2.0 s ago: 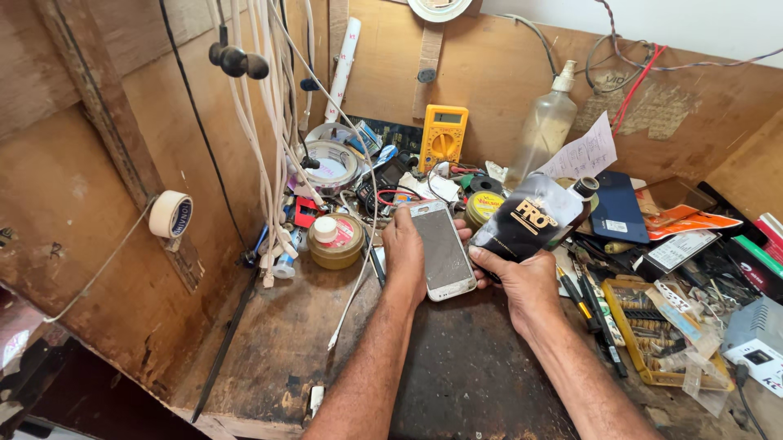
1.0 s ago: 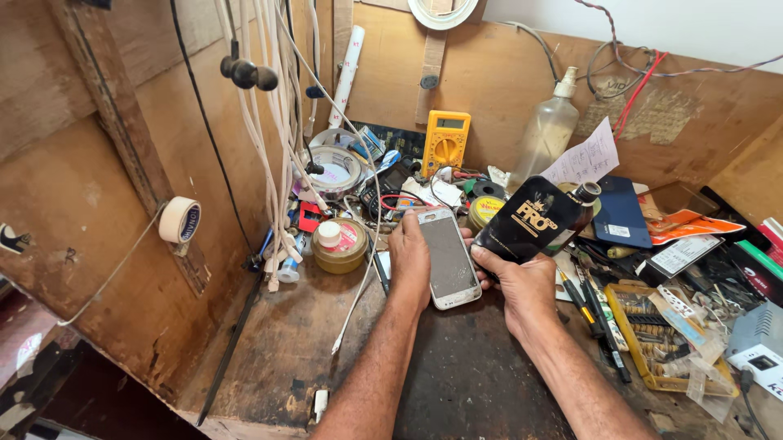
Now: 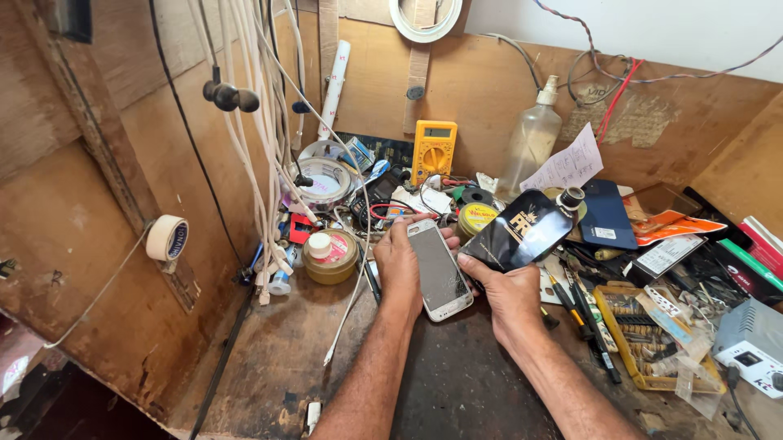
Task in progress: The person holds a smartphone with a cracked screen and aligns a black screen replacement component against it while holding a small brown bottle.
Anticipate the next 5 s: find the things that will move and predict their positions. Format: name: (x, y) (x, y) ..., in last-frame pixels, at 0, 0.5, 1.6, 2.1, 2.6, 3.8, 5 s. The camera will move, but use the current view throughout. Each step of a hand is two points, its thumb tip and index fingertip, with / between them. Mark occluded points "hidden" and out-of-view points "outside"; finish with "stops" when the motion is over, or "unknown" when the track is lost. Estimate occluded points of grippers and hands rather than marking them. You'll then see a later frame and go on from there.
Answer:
white smartphone with cracked screen: (437, 269) (437, 268) (441, 269) (439, 270) (440, 271) (453, 277) (447, 272)
black screen piece with gold PRO logo: (516, 232) (516, 230) (498, 226) (510, 219) (496, 223) (494, 204) (514, 223)
left hand: (400, 218)/(427, 218) (398, 218)/(426, 215) (402, 222)/(427, 217) (402, 221)/(427, 217) (401, 224)/(426, 218) (417, 220)/(436, 219) (408, 219)/(436, 220)
right hand: (461, 259)/(471, 245) (462, 256)/(468, 253) (459, 253)/(462, 251) (460, 252)/(463, 242) (458, 251)/(460, 249) (455, 234)/(463, 247) (468, 256)/(472, 257)

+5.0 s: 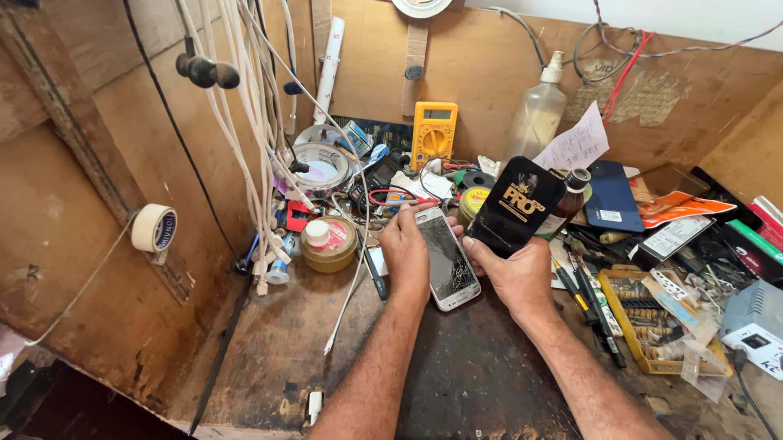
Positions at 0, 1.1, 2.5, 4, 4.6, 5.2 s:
black screen piece with gold PRO logo: (516, 207) (504, 214) (500, 220) (506, 208) (496, 200) (482, 198)

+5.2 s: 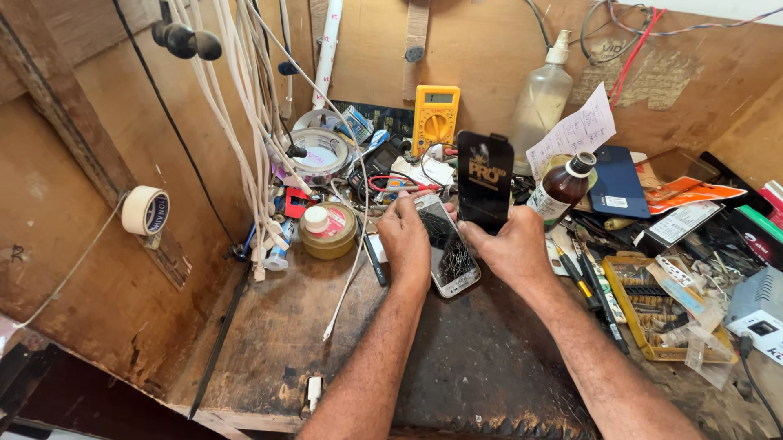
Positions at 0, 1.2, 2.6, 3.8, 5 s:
black screen piece with gold PRO logo: (485, 182) (509, 191) (508, 203) stops
right hand: (463, 229)/(463, 217) (468, 238)/(472, 234) (477, 257)/(481, 251) (483, 263)/(487, 258) (485, 259)/(489, 253)

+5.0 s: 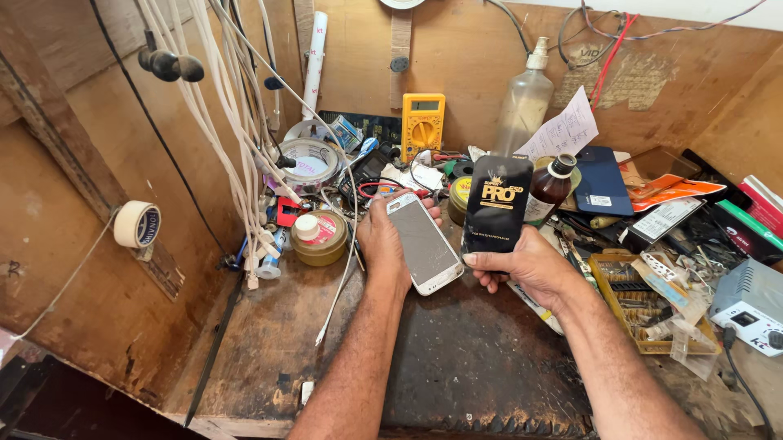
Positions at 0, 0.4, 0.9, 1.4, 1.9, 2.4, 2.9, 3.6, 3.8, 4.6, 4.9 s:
black screen piece with gold PRO logo: (497, 205) (496, 205) (498, 204) (499, 205) (500, 204) (509, 206) (512, 211) (502, 198) (499, 204) (489, 207) (487, 212)
left hand: (383, 196)/(410, 193) (360, 190)/(415, 193) (371, 192)/(424, 190) (372, 194)/(423, 191) (367, 195)/(416, 190) (364, 195)/(413, 187) (365, 197)/(413, 188) (363, 194)/(411, 185) (361, 194)/(409, 184) (372, 192)/(421, 193) (377, 191)/(424, 194)
right hand: (470, 261)/(475, 255) (468, 256)/(472, 250) (466, 258)/(471, 250) (466, 260)/(470, 250) (463, 256)/(468, 248) (463, 252)/(465, 244) (463, 253)/(468, 244) (466, 249)/(468, 248) (461, 247)/(466, 249) (461, 255)/(465, 254) (458, 257)/(465, 256)

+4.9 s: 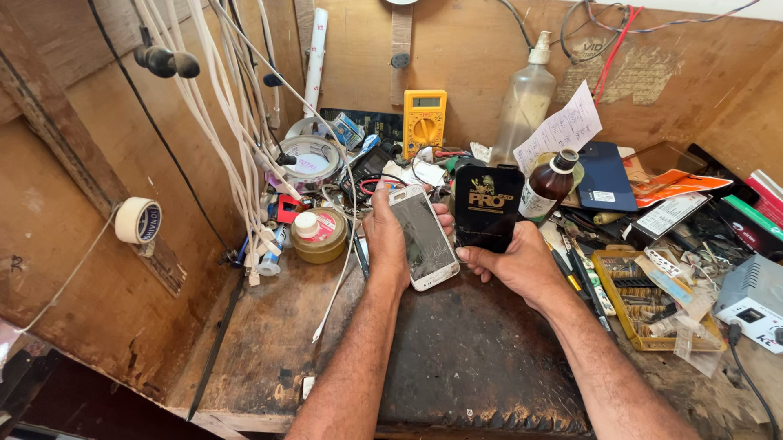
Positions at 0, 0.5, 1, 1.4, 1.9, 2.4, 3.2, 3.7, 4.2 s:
black screen piece with gold PRO logo: (488, 208) (489, 207) (495, 204) (499, 197) (501, 195) (493, 197) (520, 183) (486, 174) (484, 177)
left hand: (377, 187)/(425, 189) (380, 185)/(427, 189) (375, 188)/(425, 188) (369, 191)/(418, 188) (360, 190)/(415, 189) (369, 178)/(401, 182) (379, 195)/(414, 188) (385, 195)/(420, 189) (385, 196)/(419, 192)
right hand: (459, 253)/(466, 252) (459, 254)/(466, 247) (461, 253)/(467, 249) (463, 247)/(466, 246) (464, 242)/(467, 244) (459, 246)/(465, 246) (470, 225)/(471, 220) (438, 212)/(438, 204) (439, 216)/(445, 206)

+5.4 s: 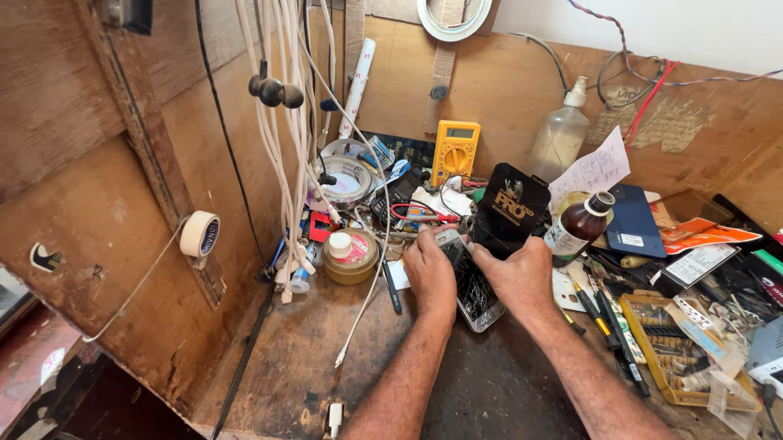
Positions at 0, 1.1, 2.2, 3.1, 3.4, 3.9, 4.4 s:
black screen piece with gold PRO logo: (509, 211) (498, 203) (516, 214) (490, 214) (490, 213) (487, 209) (512, 201)
right hand: (474, 248)/(491, 253) (470, 242)/(495, 256) (477, 251)/(487, 252) (474, 248)/(482, 241) (472, 248)/(480, 243) (471, 244)/(478, 239) (474, 245)/(476, 245)

